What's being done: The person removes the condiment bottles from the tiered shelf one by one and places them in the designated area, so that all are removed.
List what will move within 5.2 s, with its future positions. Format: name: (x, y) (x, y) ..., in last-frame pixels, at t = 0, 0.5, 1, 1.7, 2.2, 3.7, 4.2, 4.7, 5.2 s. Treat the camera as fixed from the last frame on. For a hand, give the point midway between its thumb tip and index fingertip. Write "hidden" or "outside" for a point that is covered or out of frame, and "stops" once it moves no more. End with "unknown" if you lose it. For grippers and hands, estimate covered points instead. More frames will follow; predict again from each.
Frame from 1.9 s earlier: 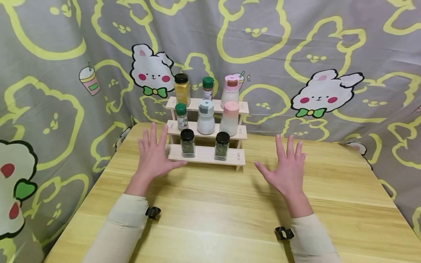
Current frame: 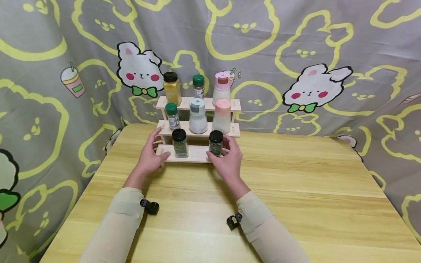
black-capped glass jar of green herbs: (216, 143) (223, 143) (242, 140) (259, 130) (259, 127) (255, 133) stops
right hand: (214, 145) (222, 145) (240, 142) (257, 132) (258, 129) (256, 134) (257, 137) (258, 138) (256, 142)

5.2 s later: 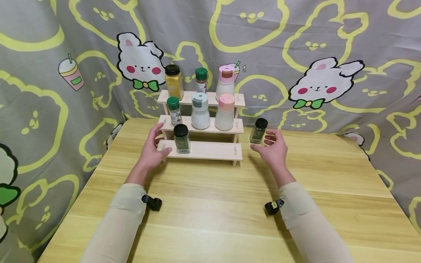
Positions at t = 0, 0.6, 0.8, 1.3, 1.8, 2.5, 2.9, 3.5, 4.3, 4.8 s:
right hand: (260, 139) (253, 144) (248, 145) (234, 146) (218, 149) (199, 146) (190, 142) (182, 138) stops

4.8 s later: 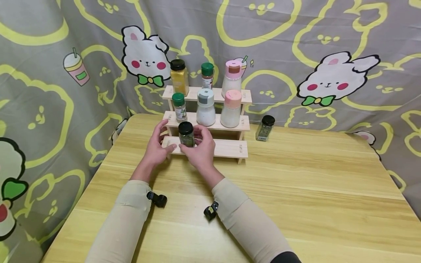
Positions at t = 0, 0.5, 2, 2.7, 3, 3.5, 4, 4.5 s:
black-capped glass jar of green herbs: (187, 134) (189, 137) (211, 138) (227, 140) (233, 141) (247, 141) (263, 142) (275, 143)
right hand: (186, 136) (187, 138) (210, 140) (226, 142) (232, 143) (247, 143) (262, 144) (274, 144)

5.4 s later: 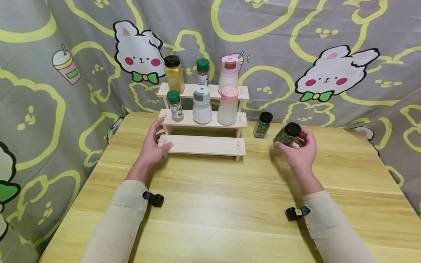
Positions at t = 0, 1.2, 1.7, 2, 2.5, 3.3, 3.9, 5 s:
black-capped glass jar of green herbs: (288, 136) (287, 126) stops
right hand: (287, 136) (287, 126) (287, 127) (286, 127) (286, 128) (286, 128) (288, 131) (287, 133)

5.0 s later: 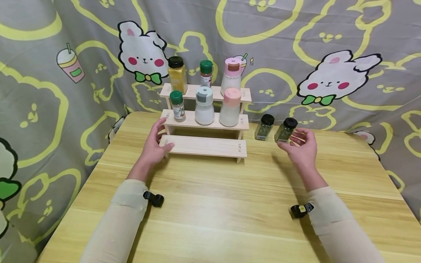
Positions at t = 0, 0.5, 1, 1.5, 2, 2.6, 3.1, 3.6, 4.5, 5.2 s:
frosted shaker with peach-pink cap: (230, 107) (230, 107) (230, 107) (230, 107) (230, 107) (230, 107) (231, 107) (230, 108) (235, 111) (249, 118)
right hand: (289, 136) (279, 132) (266, 128) (254, 122) (244, 115) (235, 111) (231, 108) (231, 107) (235, 111) (249, 119)

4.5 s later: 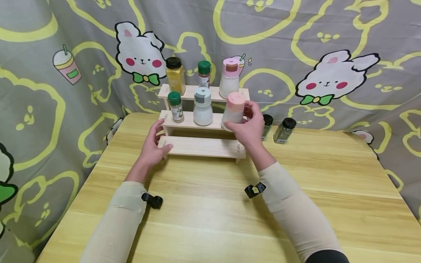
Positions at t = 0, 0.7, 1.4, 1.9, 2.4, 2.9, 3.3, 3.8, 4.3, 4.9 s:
frosted shaker with peach-pink cap: (234, 111) (248, 119) (269, 129) (281, 135) (291, 138) (304, 137) (309, 136) stops
right hand: (234, 112) (248, 119) (269, 128) (281, 134) (291, 138) (305, 137) (309, 135) stops

